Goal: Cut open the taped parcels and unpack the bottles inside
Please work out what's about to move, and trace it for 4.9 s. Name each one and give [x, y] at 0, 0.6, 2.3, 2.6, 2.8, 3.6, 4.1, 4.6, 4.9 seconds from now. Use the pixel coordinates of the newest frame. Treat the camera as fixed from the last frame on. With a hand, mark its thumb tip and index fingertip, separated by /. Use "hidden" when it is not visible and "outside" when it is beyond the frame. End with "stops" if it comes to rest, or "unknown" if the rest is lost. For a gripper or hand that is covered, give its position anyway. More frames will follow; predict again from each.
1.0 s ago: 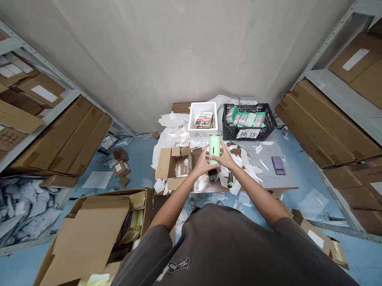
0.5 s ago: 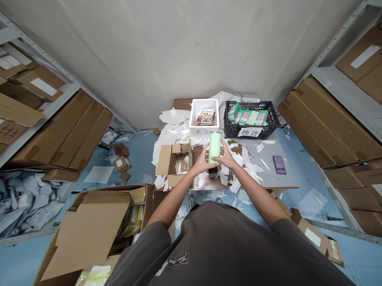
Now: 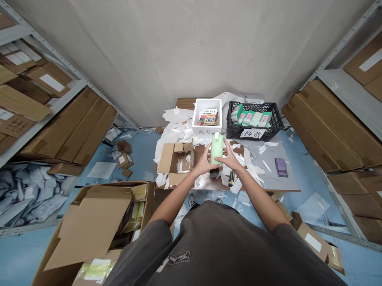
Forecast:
light green bottle: [217, 149] [215, 154] [215, 161] [215, 166] [214, 169] [214, 170] hidden hidden hidden
left hand: [221, 166]/[210, 142] [221, 170]/[210, 145] [213, 171]/[212, 155] [214, 171]/[220, 160] [212, 174]/[218, 165] [214, 171]/[212, 165] [210, 176]/[213, 169] [212, 175]/[213, 172] [214, 177]/[214, 172]

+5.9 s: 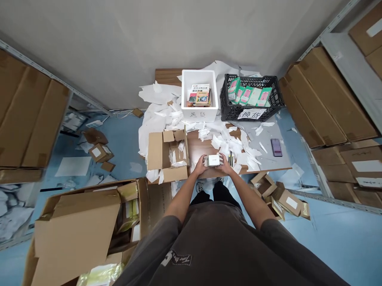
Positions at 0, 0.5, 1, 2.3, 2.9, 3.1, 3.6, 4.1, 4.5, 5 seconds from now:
green and white product box: [213, 160] [211, 150] [208, 142] [234, 89] stops
small open cardboard box: [170, 154] [170, 154] [170, 154] [170, 154] [170, 154] [172, 157] [182, 155] [201, 152] [283, 155] [351, 212]
left hand: [211, 167]/[207, 155] [213, 157]/[207, 147] [214, 153]/[207, 141] [235, 100]/[226, 95] [186, 139]/[185, 130] [172, 160]/[171, 151] [171, 178]/[172, 174] [192, 177]/[194, 176] [262, 175]/[262, 175] [320, 207]/[329, 198]
right hand: [214, 166]/[217, 153] [210, 155]/[213, 145] [213, 148]/[216, 136] [249, 102]/[248, 99] [187, 139]/[187, 131] [171, 161]/[170, 157] [186, 181]/[185, 170] [213, 175]/[211, 174] [285, 186]/[282, 185] [336, 222]/[342, 220]

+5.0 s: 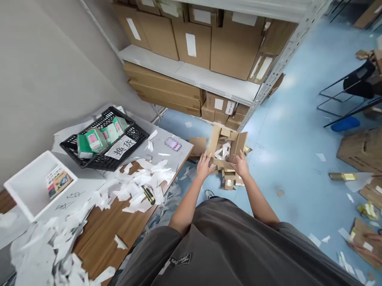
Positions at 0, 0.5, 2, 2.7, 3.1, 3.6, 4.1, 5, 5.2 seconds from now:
small open cardboard box: [226, 149] [209, 159] stops
long taped cardboard parcel: outside outside outside outside outside outside outside [73, 259] [77, 254]
left hand: [213, 164]/[211, 154] [180, 180]/[175, 172] outside outside outside outside outside [111, 261]/[94, 259] [119, 263]/[97, 258]
right hand: [228, 162]/[231, 156] [199, 165]/[196, 155] outside outside outside outside outside [118, 256]/[98, 257] [122, 249]/[100, 246]

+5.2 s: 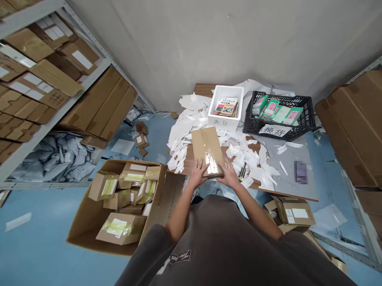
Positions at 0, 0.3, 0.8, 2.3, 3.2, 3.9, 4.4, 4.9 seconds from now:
long taped cardboard parcel: [208, 151] [207, 149] [204, 144] [200, 145] [204, 152] [203, 141] [200, 134] [205, 148]
left hand: [207, 180]/[207, 164] [203, 176]/[202, 160] [200, 169]/[201, 155] [194, 164]/[195, 147] [198, 167]/[196, 150] [194, 126]/[191, 120] [192, 148]/[187, 135] [200, 143]/[194, 131]
right hand: [217, 179]/[216, 163] [216, 173]/[215, 160] [210, 168]/[210, 154] [208, 165]/[209, 149] [208, 169]/[213, 152] [211, 126]/[218, 122] [208, 148]/[213, 137] [207, 140]/[213, 130]

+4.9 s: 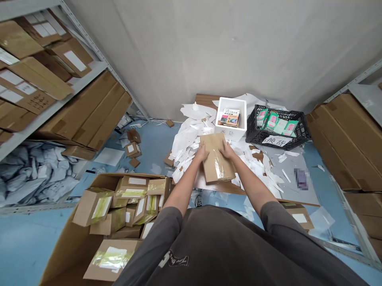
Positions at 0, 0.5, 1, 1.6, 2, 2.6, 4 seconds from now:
yellow and black utility knife: hidden hidden [254, 177] [246, 142] [227, 131] [211, 139] hidden
left hand: [213, 153]/[205, 141] [207, 165]/[205, 145] [209, 168]/[204, 148] [219, 170]/[210, 150] [215, 168]/[211, 150] [213, 165]/[210, 145] [213, 165]/[210, 144]
right hand: [219, 149]/[224, 139] [245, 175]/[247, 168] [248, 179]/[252, 179] [246, 148]/[247, 146] [229, 137]/[231, 135] [214, 143]/[215, 139] unknown

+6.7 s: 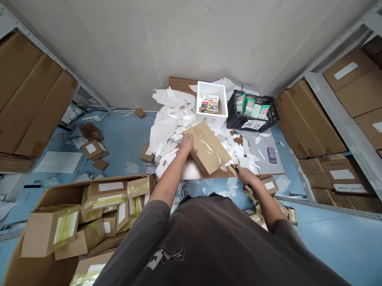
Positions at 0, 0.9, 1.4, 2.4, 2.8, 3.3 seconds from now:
long taped cardboard parcel: [207, 148] [205, 152] [203, 157] stops
yellow and black utility knife: hidden [228, 140] [233, 158] [238, 163] [237, 159] [230, 157]
left hand: [200, 154]/[193, 134] [218, 172]/[220, 155] [221, 173]/[219, 154] [222, 169]/[220, 150] [220, 158]/[214, 141] [220, 157]/[214, 145]

